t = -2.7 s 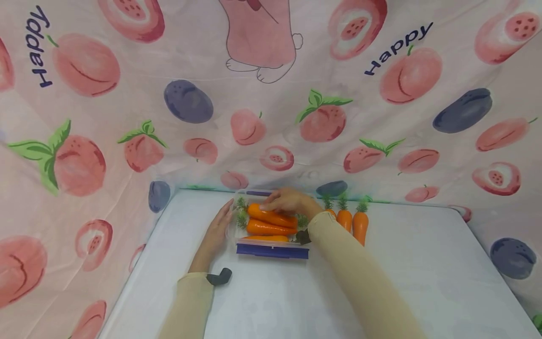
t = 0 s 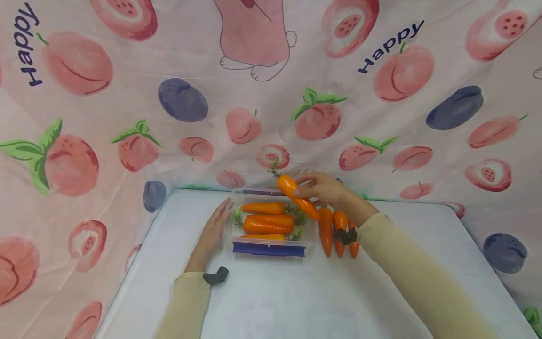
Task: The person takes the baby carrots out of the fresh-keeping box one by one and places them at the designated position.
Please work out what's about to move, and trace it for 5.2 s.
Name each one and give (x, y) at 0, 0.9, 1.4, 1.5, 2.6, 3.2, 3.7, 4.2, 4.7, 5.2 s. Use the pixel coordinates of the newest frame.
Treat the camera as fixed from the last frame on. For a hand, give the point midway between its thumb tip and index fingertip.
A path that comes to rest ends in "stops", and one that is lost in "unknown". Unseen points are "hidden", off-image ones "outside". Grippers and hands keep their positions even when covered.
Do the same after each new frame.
orange toy carrot with green top: (298, 197) (353, 201) (371, 212) (372, 214) (373, 230) (366, 230) stops
right hand: (294, 188) (351, 190) (371, 199) (373, 201) (375, 220) (368, 221) (368, 223) (372, 224) (372, 218) (355, 211)

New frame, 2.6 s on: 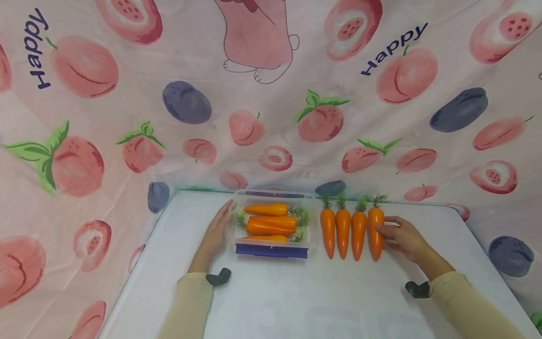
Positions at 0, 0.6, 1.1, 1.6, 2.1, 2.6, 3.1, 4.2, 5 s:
orange toy carrot with green top: (376, 233) (367, 231) (366, 233) (367, 235) (364, 232) stops
right hand: (379, 222) (371, 223) (371, 225) (375, 226) (375, 220) (358, 212) (340, 207) (289, 212) (271, 226)

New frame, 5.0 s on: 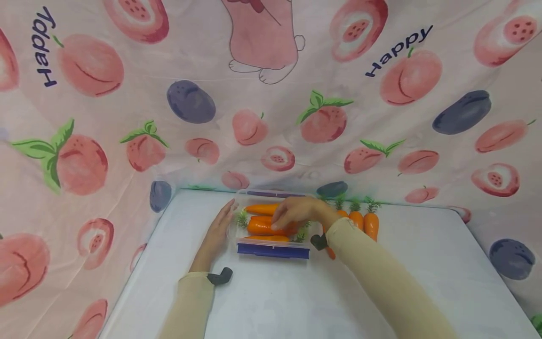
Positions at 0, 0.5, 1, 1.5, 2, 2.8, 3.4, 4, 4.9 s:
orange toy carrot with green top: (269, 238) (269, 238) (269, 238) (269, 238) (263, 235) (272, 230) (284, 215) (315, 201) (367, 210)
right hand: (273, 226) (271, 233) (270, 232) (269, 230) (270, 232) (277, 224) (298, 205) (328, 187) (373, 186)

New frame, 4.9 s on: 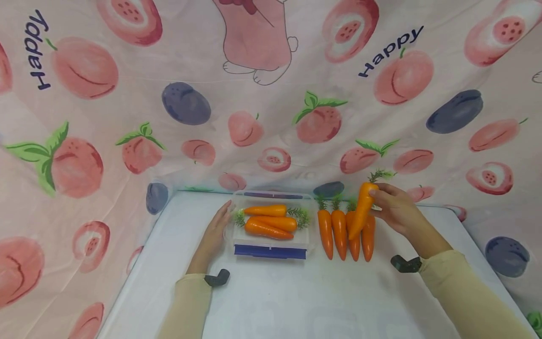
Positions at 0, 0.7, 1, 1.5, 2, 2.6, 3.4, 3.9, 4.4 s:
orange toy carrot with green top: (362, 210) (386, 217) (387, 224) (386, 231) (383, 234) stops
right hand: (369, 186) (389, 194) (391, 201) (389, 210) (388, 214) (385, 217) (390, 215) (384, 207) (363, 202)

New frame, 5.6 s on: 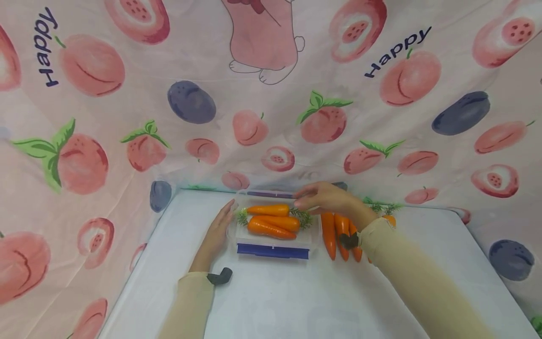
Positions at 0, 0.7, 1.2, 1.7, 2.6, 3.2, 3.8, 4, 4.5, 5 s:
orange toy carrot with green top: (271, 229) (271, 229) (270, 231) (266, 236) (265, 237) (271, 232) (282, 218) (288, 211) (306, 205) (334, 206)
right hand: (294, 202) (266, 212) (260, 222) (254, 228) (249, 232) (255, 226) (268, 207) (275, 198) (297, 185) (329, 183)

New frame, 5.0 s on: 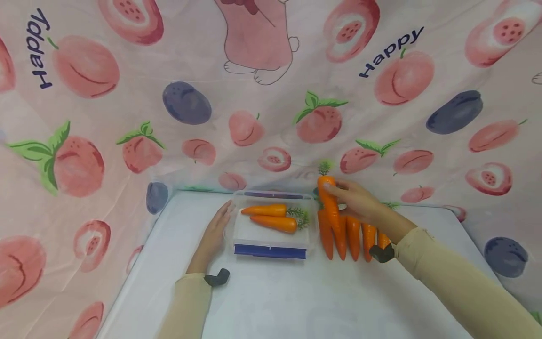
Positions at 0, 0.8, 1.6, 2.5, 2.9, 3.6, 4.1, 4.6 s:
orange toy carrot with green top: (331, 205) (385, 222) (410, 235) (401, 236) (400, 237) stops
right hand: (325, 183) (381, 194) (410, 218) (409, 220) (407, 221) (405, 224) (407, 226) (401, 215)

